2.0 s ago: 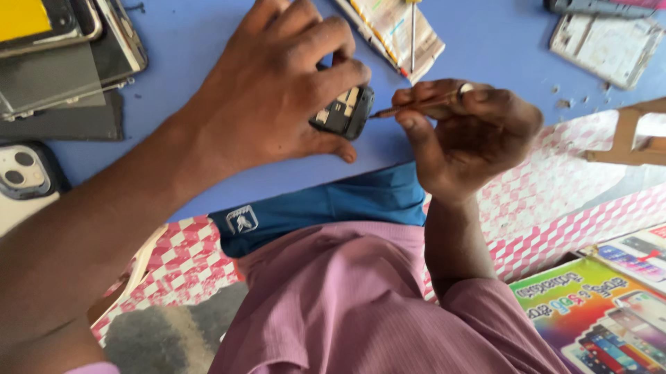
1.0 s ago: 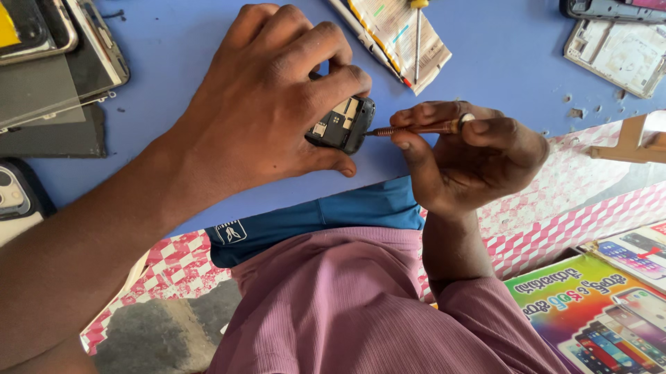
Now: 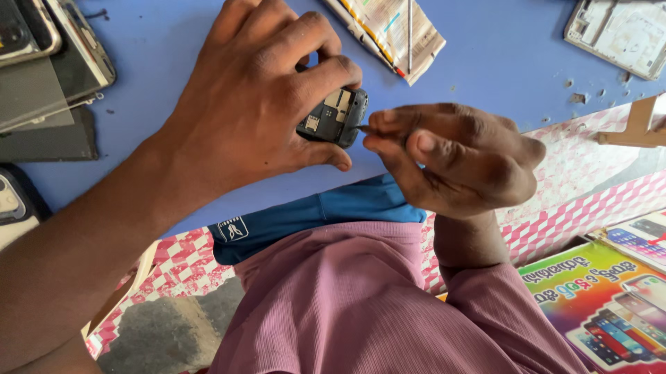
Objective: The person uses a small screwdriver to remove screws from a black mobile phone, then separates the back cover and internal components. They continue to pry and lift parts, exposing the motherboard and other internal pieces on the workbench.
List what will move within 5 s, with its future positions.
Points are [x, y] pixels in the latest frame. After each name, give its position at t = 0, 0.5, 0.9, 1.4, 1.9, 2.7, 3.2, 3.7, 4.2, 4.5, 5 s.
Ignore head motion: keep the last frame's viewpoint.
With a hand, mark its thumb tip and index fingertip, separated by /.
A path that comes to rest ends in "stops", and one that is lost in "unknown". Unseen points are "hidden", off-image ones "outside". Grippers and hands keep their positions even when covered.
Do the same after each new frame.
black mobile phone with open back: [315, 112] [313, 110] [309, 109] [308, 107] [306, 106] stops
small copper screwdriver: [387, 133] [383, 133] [383, 118] [385, 121] [378, 116] [377, 130] [369, 115] [372, 107] [374, 110] [374, 110] [369, 120]
left hand: [353, 174]/[341, 82] [353, 171]/[339, 84] [344, 169]/[333, 87] [342, 169]/[329, 88] [345, 169]/[330, 85] [337, 166]/[326, 91] [350, 167]/[324, 83] [347, 164]/[323, 87] [340, 165]/[331, 79] [348, 170]/[326, 80] [350, 166]/[328, 85]
right hand: [367, 134]/[422, 131] [370, 119]/[408, 131] [353, 123]/[414, 102] [379, 125]/[426, 114] [359, 122]/[407, 117] [378, 116]/[403, 124] [341, 118]/[395, 115] [365, 107]/[404, 93] [360, 141]/[392, 103] [368, 114]/[406, 114] [376, 143]/[405, 121]

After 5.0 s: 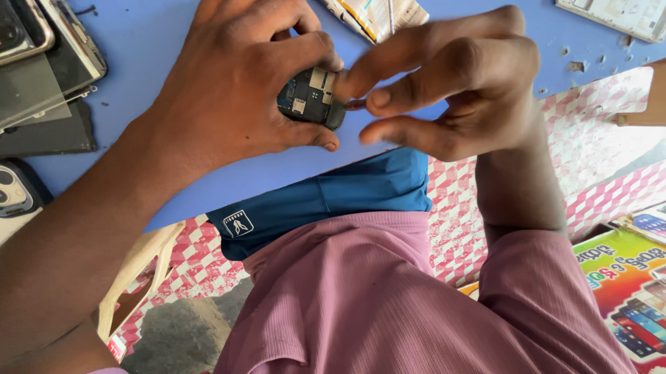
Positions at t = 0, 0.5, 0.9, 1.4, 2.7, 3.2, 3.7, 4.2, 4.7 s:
small copper screwdriver: [359, 103] [357, 105] [364, 99] [358, 108] [365, 87] [355, 93] [353, 83] [349, 91] [351, 90]
left hand: [347, 153]/[320, 73] [339, 155]/[320, 70] [340, 150]/[322, 67] [339, 154]/[321, 69] [336, 153]/[328, 66] [334, 151]/[321, 68] [328, 152]/[313, 72] [331, 150]/[320, 70] [322, 151]/[316, 71]
right hand: [369, 127]/[394, 101] [372, 101]/[391, 100] [359, 98]/[390, 96] [363, 107]/[386, 105] [341, 91]/[388, 66] [342, 98]/[371, 76] [338, 93]/[370, 64] [339, 109]/[366, 73] [333, 94]/[367, 72]

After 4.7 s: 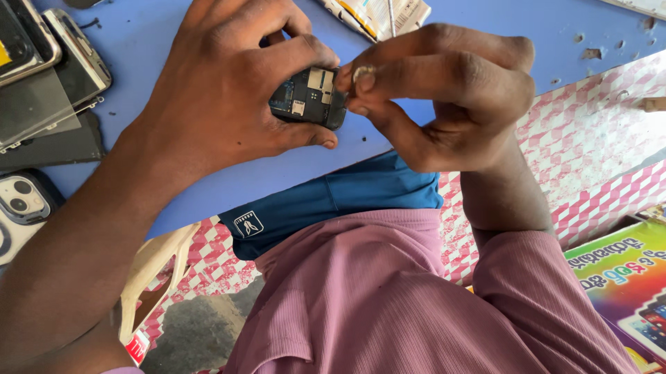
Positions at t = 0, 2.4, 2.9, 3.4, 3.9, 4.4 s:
black mobile phone with open back: [292, 93] [282, 84] [282, 84] [282, 84] [292, 110] [297, 115]
small copper screwdriver: [353, 89] [439, 12] [411, 36] [385, 56] [380, 76] [378, 79]
right hand: [335, 94]/[368, 70] [434, 10]/outside [405, 39]/[480, 1] [369, 67]/[419, 51] [366, 76]/[408, 63] [369, 76]/[408, 76]

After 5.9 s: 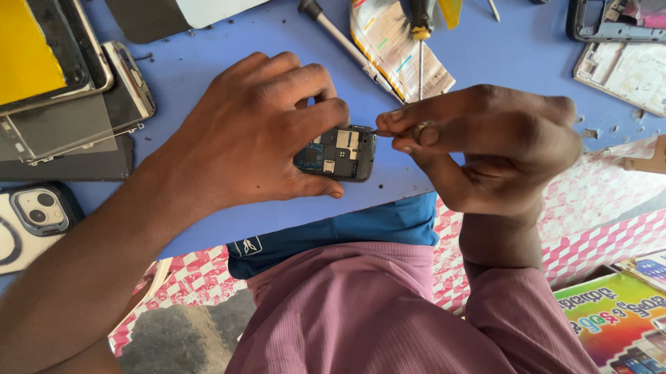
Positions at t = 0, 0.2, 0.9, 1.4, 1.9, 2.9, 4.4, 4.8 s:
small copper screwdriver: [401, 132] [403, 120] [402, 121] [410, 118] [405, 121] [399, 131] [397, 126] [392, 125]
right hand: [396, 125]/[437, 118] [385, 135]/[438, 114] [383, 144]/[433, 121] [398, 123]/[453, 110] [391, 125]/[440, 115] [387, 126]/[423, 122] [387, 142]/[432, 121] [368, 134]/[411, 112]

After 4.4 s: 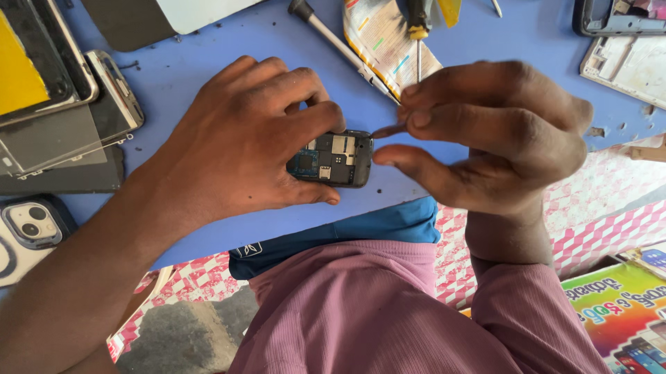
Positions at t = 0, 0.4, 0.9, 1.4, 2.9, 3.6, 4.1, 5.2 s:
black mobile phone with open back: [309, 157] [309, 156] [309, 157] [309, 157] [309, 156] [321, 119] [333, 132] [329, 140]
small copper screwdriver: [395, 128] [390, 128] [397, 130] [390, 129] [405, 120] [487, 79] [465, 137] [450, 158]
left hand: [328, 213]/[330, 132] [328, 212]/[330, 134] [328, 212]/[326, 133] [328, 213]/[328, 133] [324, 211]/[324, 132] [345, 161]/[332, 86] [351, 160]/[366, 94] [349, 165]/[359, 110]
right hand: [386, 144]/[431, 123] [366, 138]/[408, 115] [381, 134]/[421, 115] [387, 132]/[422, 121] [396, 126]/[436, 106] [481, 78]/[602, 32] [476, 138]/[507, 138] [456, 161]/[458, 144]

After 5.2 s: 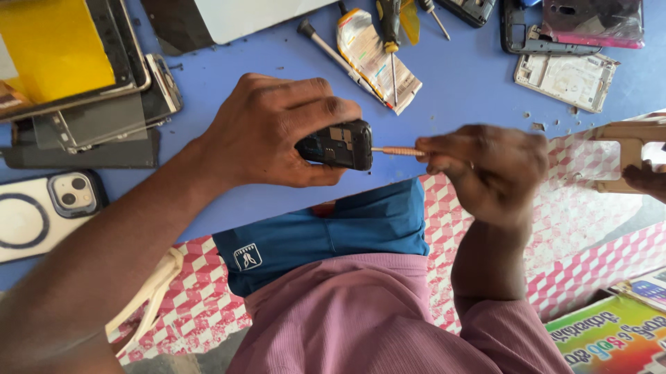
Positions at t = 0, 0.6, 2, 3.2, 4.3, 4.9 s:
black mobile phone with open back: [325, 143] [319, 161] [316, 134] [323, 112] [324, 120] [321, 124]
small copper screwdriver: [427, 154] [419, 182] [399, 144] [389, 120] [393, 118] [404, 113]
left hand: [342, 168]/[350, 115] [336, 189]/[344, 130] [342, 157]/[335, 101] [356, 134]/[338, 68] [347, 136]/[342, 76] [352, 149]/[354, 79]
right hand: [432, 155]/[432, 142] [422, 200]/[435, 172] [386, 143]/[392, 124] [385, 119]/[397, 99] [388, 118]/[397, 99] [414, 105]/[404, 103]

